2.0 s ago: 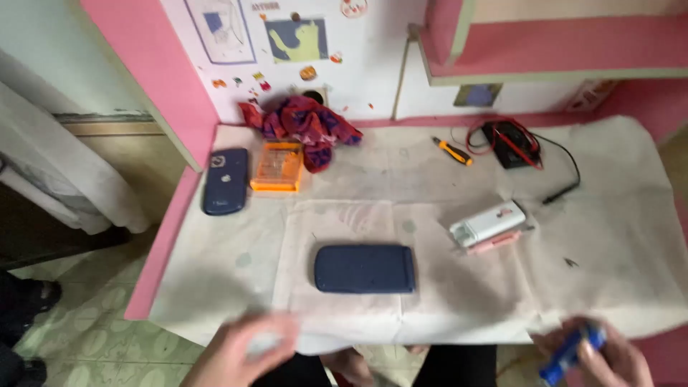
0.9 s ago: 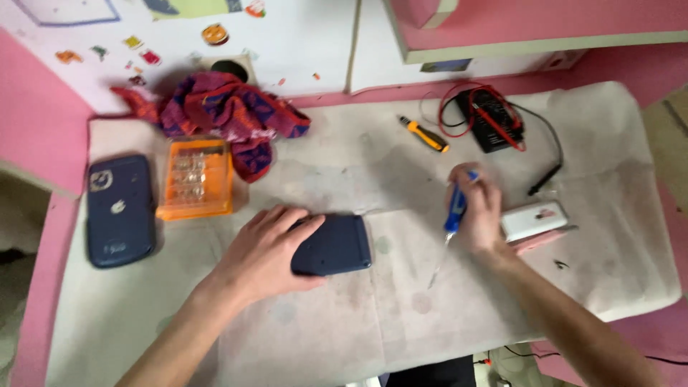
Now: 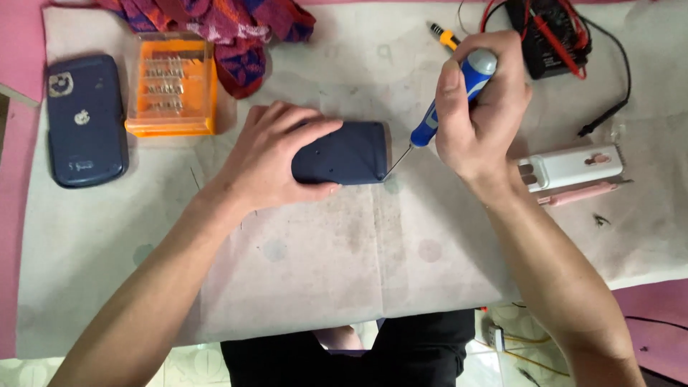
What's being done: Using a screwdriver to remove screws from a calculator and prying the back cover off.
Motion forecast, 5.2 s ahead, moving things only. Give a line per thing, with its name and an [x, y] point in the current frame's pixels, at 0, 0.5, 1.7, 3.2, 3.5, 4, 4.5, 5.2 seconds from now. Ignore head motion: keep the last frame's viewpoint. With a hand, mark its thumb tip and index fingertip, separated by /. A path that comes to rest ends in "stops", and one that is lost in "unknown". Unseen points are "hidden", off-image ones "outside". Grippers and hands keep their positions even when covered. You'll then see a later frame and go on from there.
blue and grey screwdriver: [432, 121] [428, 128] [407, 164] [403, 167] [403, 157] [397, 147] stops
right hand: [451, 67]/[458, 65] [444, 79]/[455, 74] [421, 154]/[459, 161] [411, 176]/[402, 161] [379, 138]/[419, 87] [396, 148]/[395, 112] [407, 154]/[404, 116] [392, 153]/[389, 106]

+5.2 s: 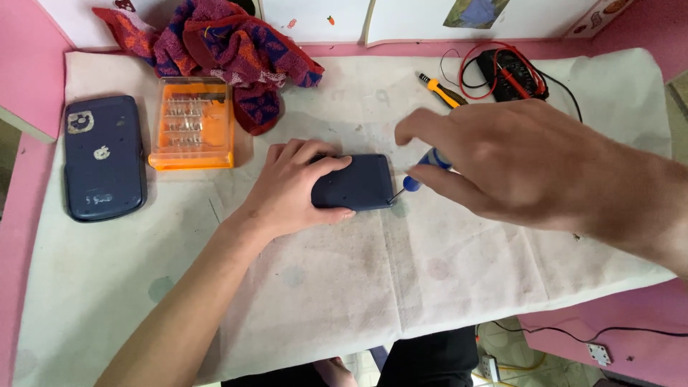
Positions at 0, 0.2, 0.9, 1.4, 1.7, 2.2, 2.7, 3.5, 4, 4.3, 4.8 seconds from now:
blue and grey screwdriver: [419, 176] [422, 173] [422, 179] [427, 179] [424, 179] [422, 178] [428, 181] [432, 180] [429, 179] [431, 175] [434, 182]
right hand: [414, 178]/[408, 140] [403, 185]/[415, 148] [426, 182]/[416, 138] [424, 165]/[436, 136] [418, 165]/[456, 153] [433, 183]/[433, 139] [427, 173]/[442, 146] [457, 186]/[431, 152] [419, 183]/[438, 135] [420, 192]/[448, 135] [444, 179]/[427, 170]

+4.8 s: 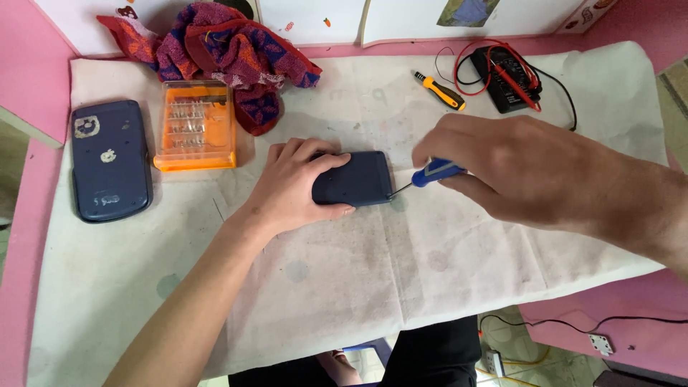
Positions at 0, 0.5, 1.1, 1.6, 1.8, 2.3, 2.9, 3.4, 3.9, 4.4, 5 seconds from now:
blue and grey screwdriver: [428, 174] [509, 160] [457, 176] [451, 176] [447, 173] [436, 174] [431, 172] [432, 168] [429, 178] [436, 175] [439, 172]
left hand: [349, 210]/[349, 159] [363, 213]/[371, 183] [358, 211]/[369, 180] stops
right hand: [438, 170]/[421, 163] [524, 165]/[529, 135] [461, 159]/[479, 159] [456, 161]/[473, 159] [450, 173]/[459, 145] [447, 182]/[437, 137] [433, 173]/[429, 137] [420, 182]/[426, 130] [420, 175]/[442, 158] [438, 176]/[444, 165] [450, 174]/[441, 166]

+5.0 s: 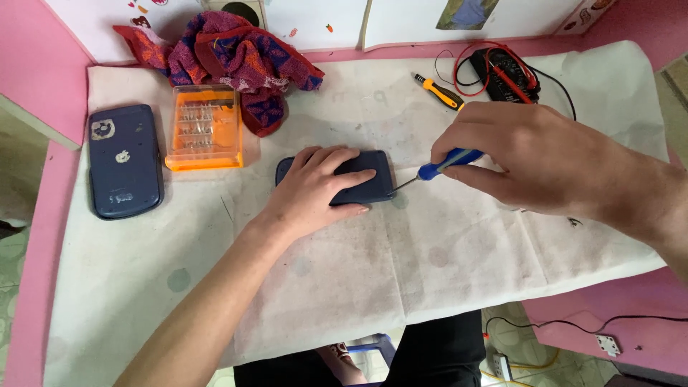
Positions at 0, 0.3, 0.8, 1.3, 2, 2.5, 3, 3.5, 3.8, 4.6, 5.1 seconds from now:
dark blue calculator: [335, 180] [336, 179] [347, 175] [359, 175] [365, 174] [365, 174] [365, 174] [351, 184] [349, 203] [344, 201] [356, 196]
blue and grey screwdriver: [436, 167] [454, 164] [564, 225] [571, 238] [581, 261] [579, 268] [628, 255] [439, 173] [433, 171] [474, 179] [456, 197]
left hand: [362, 209]/[371, 175] [362, 208]/[371, 176] [359, 199]/[391, 192] [365, 197]/[375, 200] [367, 182]/[381, 189] [417, 167]/[419, 165] [371, 199]/[369, 129] [351, 227]/[352, 160] [344, 243]/[358, 183] [393, 254]/[380, 201] [378, 270]/[398, 221]
right hand: [447, 169]/[437, 161] [467, 161]/[457, 158] [578, 227]/[574, 217] [587, 242]/[581, 229] [596, 269]/[589, 255] [599, 275]/[589, 266] [640, 235]/[632, 237] [417, 181]/[426, 177] [420, 175]/[422, 172] [469, 170]/[494, 161] [469, 170]/[477, 174]

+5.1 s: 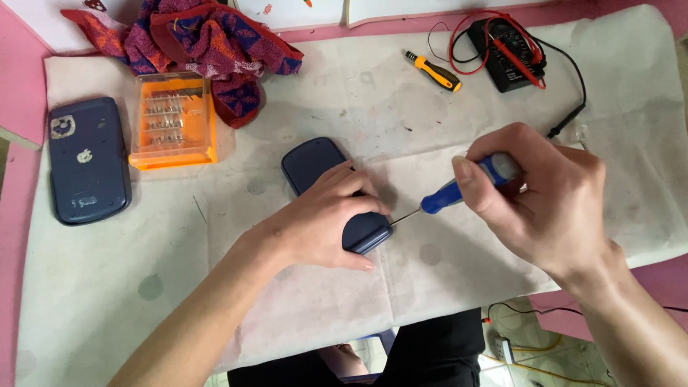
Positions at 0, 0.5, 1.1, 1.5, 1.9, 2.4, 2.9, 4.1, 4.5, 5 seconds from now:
dark blue calculator: [337, 196] [329, 196] [324, 202] [323, 203] [319, 204] [318, 206] [310, 214] [333, 213] [365, 207] [368, 207]
blue and grey screwdriver: [447, 196] [440, 196] [425, 197] [426, 205] [410, 207] [415, 209] [407, 217] [430, 187] [419, 197] [428, 186]
left hand: [368, 271]/[389, 217] [369, 271]/[385, 221] [364, 274]/[379, 175] [362, 269]/[384, 207] [363, 269]/[385, 209] [362, 270]/[386, 213] [386, 259]/[404, 194] [434, 224]/[422, 201] [426, 223]/[405, 223] [423, 221]/[425, 186]
right hand: [461, 164]/[472, 168] [453, 169]/[469, 165] [435, 183]/[487, 174] [425, 181]/[492, 193] [409, 180]/[436, 190] [405, 193]/[465, 169] [411, 226]/[405, 182] [383, 176]/[407, 117] [436, 205]/[409, 200] [405, 185]/[441, 134]

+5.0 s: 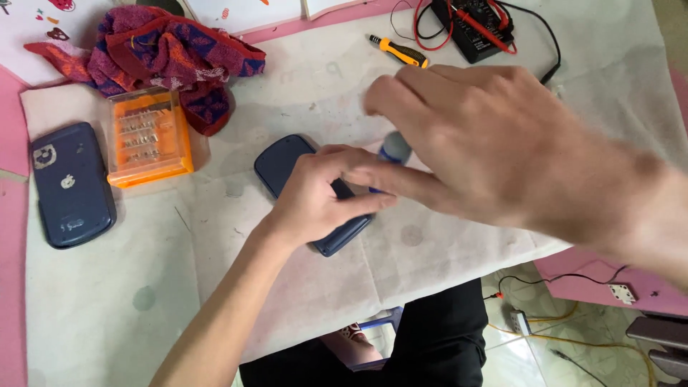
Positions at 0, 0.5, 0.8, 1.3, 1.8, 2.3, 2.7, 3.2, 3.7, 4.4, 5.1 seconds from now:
blue and grey screwdriver: [386, 167] [383, 180] [383, 175] [383, 182] [380, 183] [380, 182] [380, 181] [385, 167] [373, 180] [376, 192] [374, 174]
left hand: [392, 202]/[388, 167] [398, 204]/[393, 188] [396, 206]/[378, 184] [396, 209]/[388, 173] [391, 205]/[391, 181] [382, 203]/[389, 186] [387, 201]/[386, 182] [389, 201]/[378, 187] [382, 195]/[359, 197] [389, 213]/[376, 169] [373, 216]/[375, 204]
right hand: [354, 169]/[385, 113] [363, 154]/[402, 143] [362, 167]/[421, 143] [360, 155]/[441, 154] [373, 177]/[403, 166] [384, 204]/[380, 176] [359, 215]/[384, 165] [354, 184]/[419, 141] [339, 204]/[350, 159] [352, 195]/[363, 178] [374, 191]/[337, 203]

